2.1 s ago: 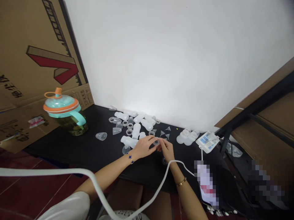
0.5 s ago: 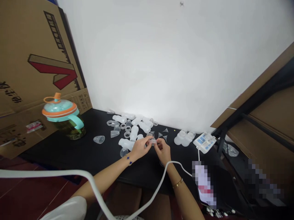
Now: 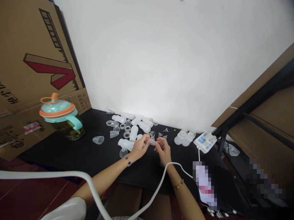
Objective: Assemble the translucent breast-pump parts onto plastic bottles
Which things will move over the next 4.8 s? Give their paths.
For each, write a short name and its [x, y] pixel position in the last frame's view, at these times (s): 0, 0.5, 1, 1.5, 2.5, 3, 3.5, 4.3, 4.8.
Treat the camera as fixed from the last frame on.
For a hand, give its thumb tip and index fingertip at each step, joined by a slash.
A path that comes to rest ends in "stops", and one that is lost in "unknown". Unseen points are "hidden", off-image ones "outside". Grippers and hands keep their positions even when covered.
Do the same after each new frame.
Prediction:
left hand: [150, 141]/[150, 140] [150, 140]/[152, 138] [155, 148]/[157, 136] [155, 145]/[155, 136] [155, 145]/[155, 137] [155, 145]/[156, 136] [153, 142]/[155, 137] [151, 139]/[154, 143] [151, 138]/[154, 140]

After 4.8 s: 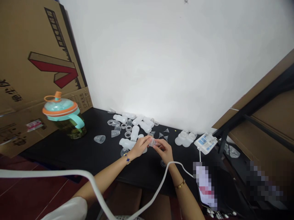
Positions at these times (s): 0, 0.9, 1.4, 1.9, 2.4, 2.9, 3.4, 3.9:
translucent screw collar with nipple: [152, 142] [160, 138] [161, 137] [161, 136] [165, 135] [164, 137] [164, 138] [162, 138]
frosted plastic bottle: [142, 142] [144, 146] [147, 154] [149, 153] [151, 144] [151, 142] [148, 142] [148, 143]
left hand: [152, 138]/[155, 141] [152, 145]/[148, 133] [154, 155]/[156, 141] [153, 159]/[156, 150] [155, 149]/[157, 141] [155, 143]/[154, 134] [152, 137]/[153, 134] [152, 139]/[153, 134]
right hand: [154, 146]/[154, 141] [161, 139]/[162, 136] [162, 139]/[163, 136] [162, 139]/[164, 135] [165, 138]/[168, 134] [168, 136]/[166, 137] [168, 136]/[165, 137] [165, 137]/[165, 137]

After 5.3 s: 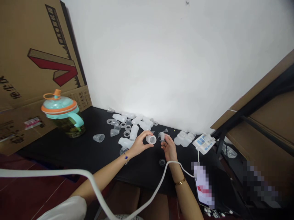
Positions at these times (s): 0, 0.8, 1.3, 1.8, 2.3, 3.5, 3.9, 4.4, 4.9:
translucent screw collar with nipple: [162, 137] [163, 138] [161, 138] [158, 140] stops
right hand: [165, 136]/[165, 135] [167, 136]/[164, 138] [164, 138]/[162, 138] [160, 139]/[160, 139] [160, 140]/[159, 138] [160, 139]/[160, 138] [160, 139]/[159, 138] [159, 139]/[160, 140] [160, 139]/[159, 135]

